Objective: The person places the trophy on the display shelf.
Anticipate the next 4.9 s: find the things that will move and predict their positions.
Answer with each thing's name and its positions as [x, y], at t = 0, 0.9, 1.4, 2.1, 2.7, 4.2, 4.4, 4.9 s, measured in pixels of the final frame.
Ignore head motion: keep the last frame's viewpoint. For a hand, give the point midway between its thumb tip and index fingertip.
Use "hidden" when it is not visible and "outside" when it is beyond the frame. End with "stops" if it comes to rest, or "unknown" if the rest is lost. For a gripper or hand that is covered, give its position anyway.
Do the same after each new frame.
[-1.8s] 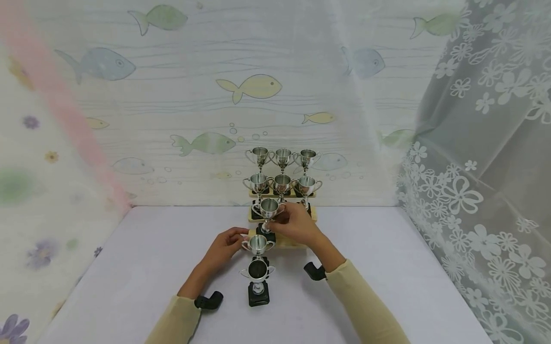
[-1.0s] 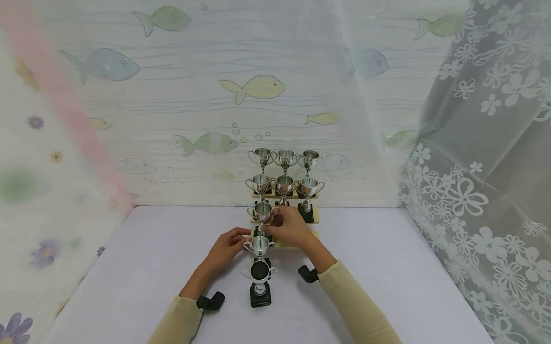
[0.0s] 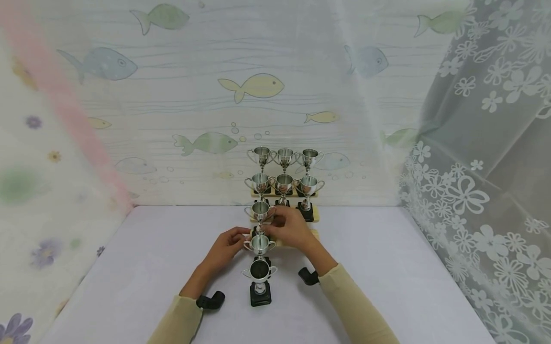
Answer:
small silver trophy with black base: [260, 253] [260, 253] [260, 253] [261, 253] [266, 251] [284, 224] stops
right hand: [261, 224] [271, 244] [263, 257] [261, 257] [264, 252] [283, 228] stops

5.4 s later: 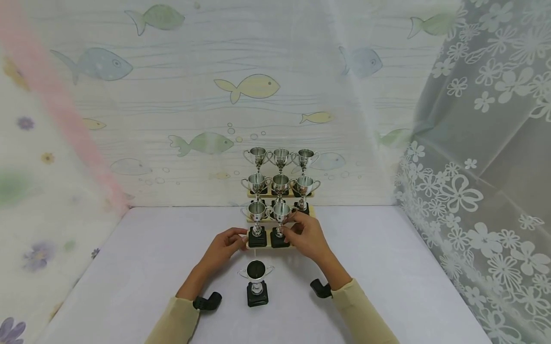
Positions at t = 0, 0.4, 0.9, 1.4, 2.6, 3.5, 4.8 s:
silver trophy with dark cup interior: [257, 283] [257, 283] [257, 283] [257, 283] [257, 282] [274, 260] [302, 232]
right hand: [280, 227] [283, 229] [286, 242] [266, 271] [256, 283] [271, 260] [300, 235]

